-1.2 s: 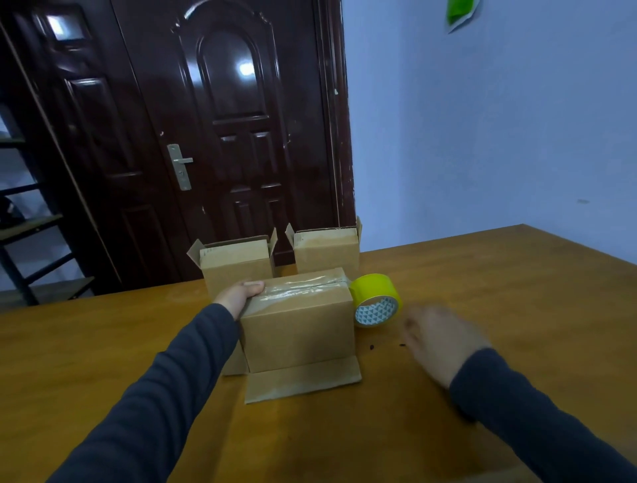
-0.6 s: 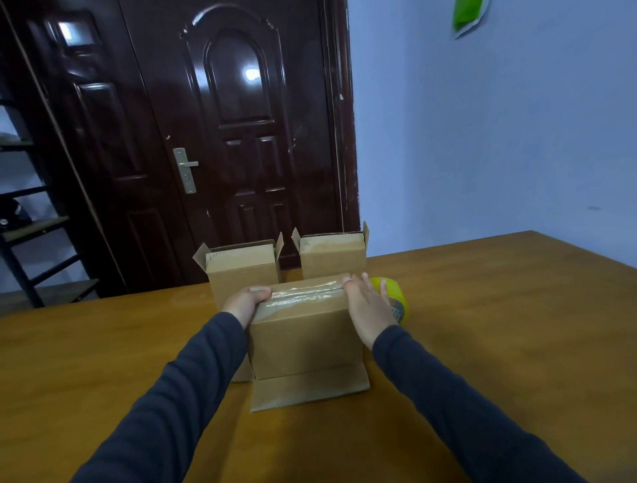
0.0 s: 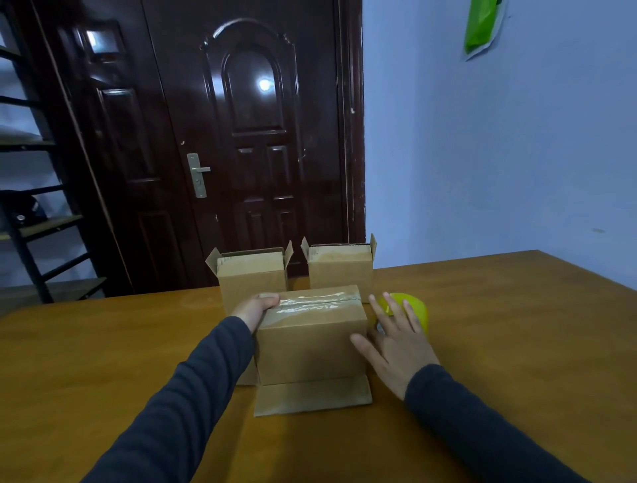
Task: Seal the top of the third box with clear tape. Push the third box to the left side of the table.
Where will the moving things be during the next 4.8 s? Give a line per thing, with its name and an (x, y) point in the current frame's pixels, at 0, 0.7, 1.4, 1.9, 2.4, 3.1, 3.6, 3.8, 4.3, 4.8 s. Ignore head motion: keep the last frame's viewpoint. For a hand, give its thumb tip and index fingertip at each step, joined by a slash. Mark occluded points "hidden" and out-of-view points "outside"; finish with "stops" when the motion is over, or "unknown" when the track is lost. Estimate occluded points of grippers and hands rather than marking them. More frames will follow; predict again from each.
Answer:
taped brown cardboard box: (312, 342) (312, 342) (309, 345) (309, 346) (287, 257) (275, 342) (242, 320) stops
yellowish roll of clear tape: (402, 314) (463, 345) (465, 352) stops
black craft knife: hidden (441, 405) (441, 405) (441, 405) (441, 405) (441, 405) (441, 405) (441, 405) (441, 405) (521, 391)
left hand: (280, 296)/(274, 303) (281, 296)/(274, 306) (275, 296)/(263, 300) (262, 294)/(259, 310) (224, 214)/(237, 236) (252, 358)/(221, 316) (218, 337)/(195, 313) (222, 338)/(195, 316) (235, 386)/(210, 349) (439, 358)/(432, 314)
right hand: (358, 331)/(356, 318) (474, 331)/(484, 330) (333, 282)/(346, 278) (335, 283)/(349, 302) (343, 205)/(345, 235) (324, 346)/(333, 324) (284, 323)/(294, 302) (291, 329)/(302, 300) (428, 382)/(465, 392) (513, 390)/(523, 379)

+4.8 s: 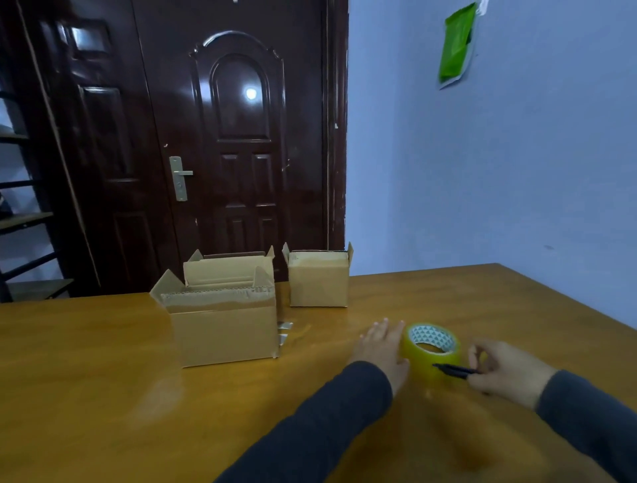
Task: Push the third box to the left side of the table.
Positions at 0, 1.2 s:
yellowish roll of clear tape: (431, 350) (313, 356)
black craft knife: (466, 373) (360, 359)
left hand: (405, 355)/(400, 315) (315, 371)/(307, 348)
right hand: (467, 382)/(475, 372) (356, 358)/(364, 353)

